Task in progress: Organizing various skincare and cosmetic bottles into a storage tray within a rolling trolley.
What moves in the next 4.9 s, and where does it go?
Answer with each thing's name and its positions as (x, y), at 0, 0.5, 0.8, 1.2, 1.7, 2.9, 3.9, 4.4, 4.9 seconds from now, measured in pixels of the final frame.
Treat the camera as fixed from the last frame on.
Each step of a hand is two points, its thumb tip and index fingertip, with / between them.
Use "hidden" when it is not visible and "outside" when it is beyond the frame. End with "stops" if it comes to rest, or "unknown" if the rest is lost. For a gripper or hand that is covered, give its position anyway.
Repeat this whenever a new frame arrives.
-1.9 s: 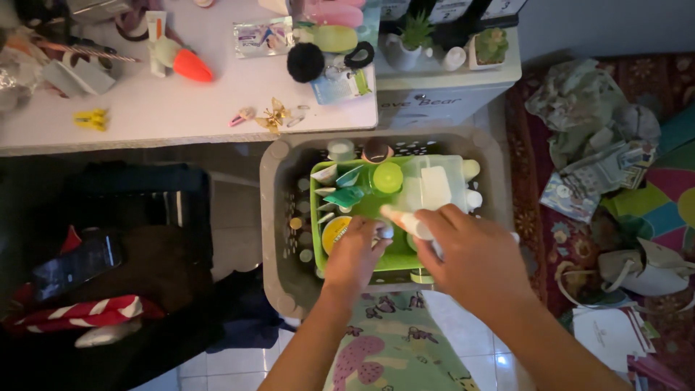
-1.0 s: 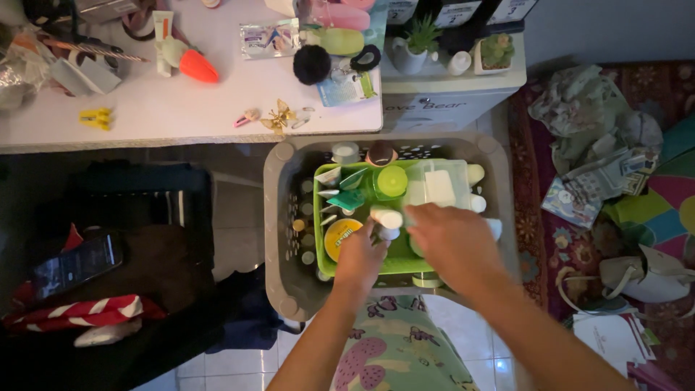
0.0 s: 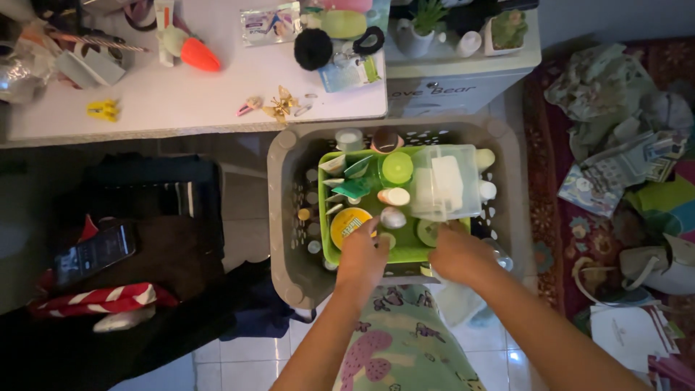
pale green round jar: (428, 231) (421, 232) (415, 231) (413, 228) (413, 237) (357, 233) (360, 242) stops
large green bottle: (395, 169) (395, 169) (395, 169) (395, 169) (395, 169) (390, 172) (506, 246) (488, 265) (465, 253)
light blue cloth: (462, 299) (447, 294) (438, 295) (441, 286) (440, 304) (473, 218) (581, 315) (536, 342) (555, 290)
clear plastic box of cotton pads: (446, 181) (446, 181) (446, 181) (446, 181) (446, 181) (446, 181) (446, 181) (466, 191) (460, 192)
left hand: (390, 237)/(379, 217) (364, 240)/(360, 217) (354, 242)/(348, 217) (348, 241)/(346, 219) (344, 242)/(346, 218) (347, 242)/(352, 213) (412, 238)/(425, 204) (456, 213)/(429, 180) (449, 217)/(426, 183)
right hand: (436, 254)/(441, 230) (424, 250)/(435, 220) (407, 249)/(433, 232) (405, 243)/(429, 237) (403, 255)/(433, 251) (386, 192)/(399, 149) (540, 265)/(573, 220) (487, 284)/(513, 239) (459, 277)/(478, 241)

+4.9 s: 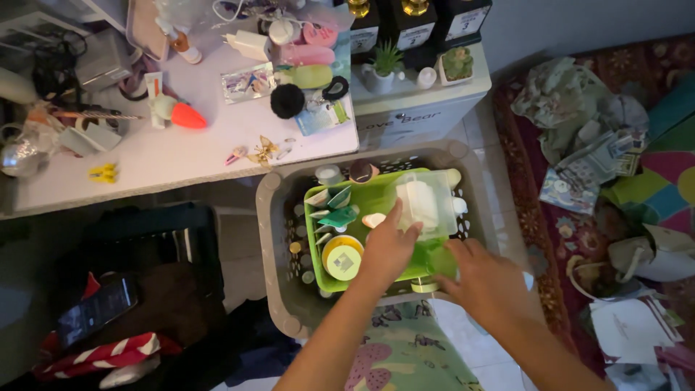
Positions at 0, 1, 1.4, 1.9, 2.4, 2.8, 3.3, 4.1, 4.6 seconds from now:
large green bottle: (438, 258) hidden hidden (379, 282) stops
light blue cloth: (523, 282) (411, 239) (356, 253) (161, 126) (185, 127) stops
teal squeeze tube: (339, 217) (339, 217) (339, 217) (339, 217) (339, 217) (339, 217) (343, 212) (357, 206) (352, 206)
left hand: (421, 228)/(397, 200) (389, 243)/(388, 225) (346, 257)/(347, 236) (144, 140)/(168, 132) (217, 199)/(190, 174) (285, 265)/(264, 243) (290, 261)/(255, 240) stops
right hand: (437, 282)/(449, 247) (437, 206)/(407, 204) (382, 229)/(354, 211) (418, 255)/(408, 242) (403, 255)/(398, 234) (363, 240)/(356, 212) (356, 214)/(363, 212) (366, 209)/(365, 197) (388, 228)/(396, 208)

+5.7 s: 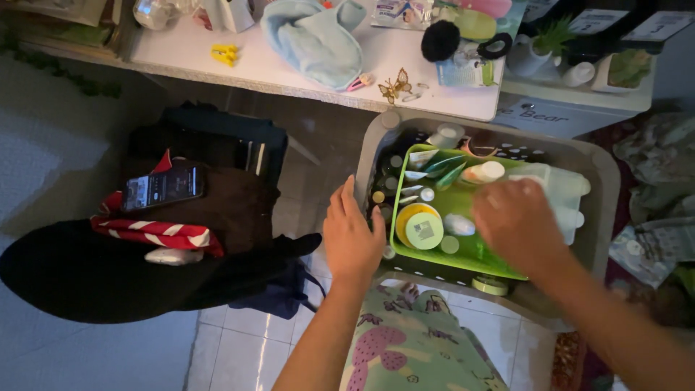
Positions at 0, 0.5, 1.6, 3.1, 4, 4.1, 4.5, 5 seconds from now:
small bottle with white cap: (427, 194) (427, 194) (445, 202) stops
right hand: (477, 214)/(480, 202) (464, 183)/(454, 168) (453, 202)/(460, 199) (453, 255)/(451, 235) (450, 224)/(456, 206) (448, 219)/(452, 201) (418, 211)/(417, 197) (421, 199)/(425, 199)

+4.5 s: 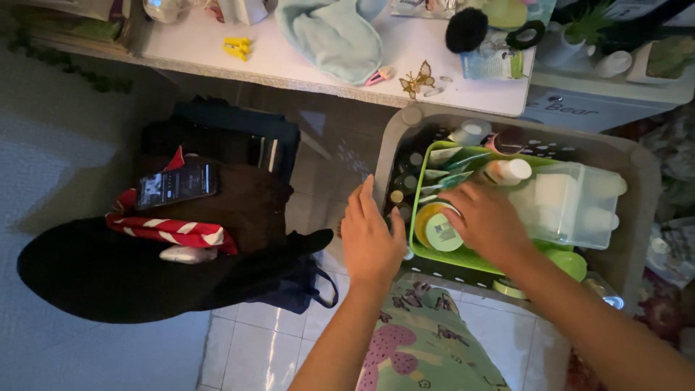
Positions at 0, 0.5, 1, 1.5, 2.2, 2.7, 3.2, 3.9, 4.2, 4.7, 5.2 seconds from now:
white roll-on bottle: (483, 225) (483, 225) (483, 225) hidden hidden (479, 205) (473, 185) (478, 190) (479, 180) stops
small bottle with white cap: (471, 204) (471, 204) (471, 204) (470, 205) (458, 199) stops
right hand: (443, 214)/(443, 198) (446, 200)/(450, 200) (486, 232)/(494, 215) (474, 211)/(482, 205) (467, 215)/(478, 196) (498, 215)/(487, 197) (484, 196)/(482, 180) (484, 205)/(484, 171) (477, 187)/(497, 180) (477, 196)/(496, 168) (473, 257)/(480, 233)

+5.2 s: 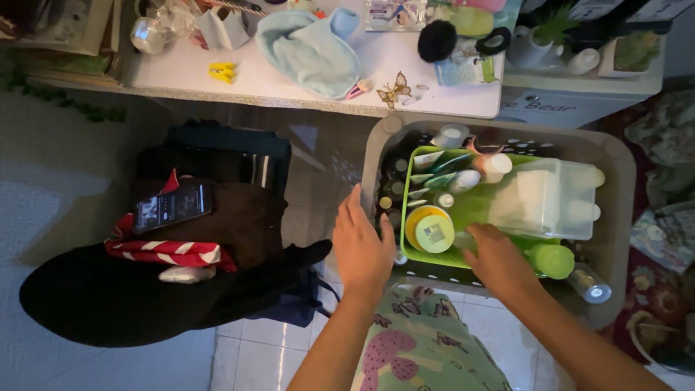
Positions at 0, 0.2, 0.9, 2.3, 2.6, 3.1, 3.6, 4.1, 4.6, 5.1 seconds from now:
small bottle with pale green cap: (463, 240) (462, 239) hidden (482, 190) stops
clear bottle with silver cap: (589, 283) (589, 283) (589, 283) (589, 283) (589, 283) (590, 283) (592, 283) (593, 283) (601, 243) (606, 239)
right hand: (465, 254)/(469, 230) (463, 250)/(465, 219) (482, 209)/(472, 189) (496, 179)/(505, 148) (519, 190)/(520, 167) (536, 280)/(545, 240) (547, 277)/(565, 240) (572, 295)/(602, 260) (599, 259)/(616, 232) (594, 259)/(623, 222)

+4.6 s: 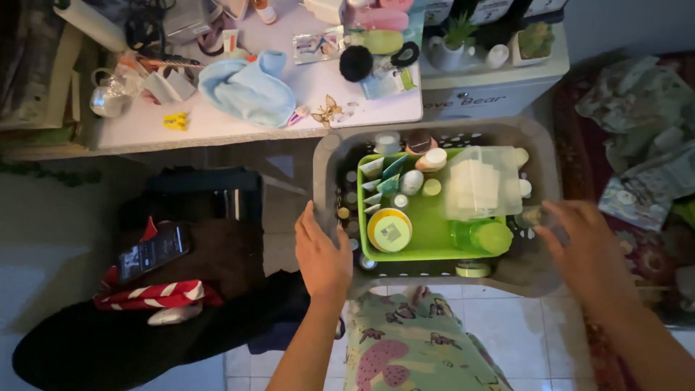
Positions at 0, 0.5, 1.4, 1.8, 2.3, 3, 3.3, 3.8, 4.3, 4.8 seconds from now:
small orange spray bottle: (264, 10) (264, 10) (264, 10) (264, 10) (264, 10) (264, 10) (264, 10) (284, 12) (279, 20) (308, 30)
left hand: (340, 227)/(309, 202) (339, 227)/(308, 203) (333, 226)/(303, 200) (297, 197)/(269, 174) (249, 123)/(227, 97) (208, 58)/(183, 33) (255, 39)/outside (273, 15)/outside (280, 20)/outside (287, 6)/(296, 3)
right hand: (538, 232)/(548, 205) (535, 233)/(553, 195) (496, 281)/(489, 266) (457, 260)/(447, 245) (374, 209)/(364, 195) (350, 199)/(343, 186) (337, 173)/(333, 162) (321, 152)/(320, 145) (327, 156)/(327, 146) (344, 129)/(344, 121)

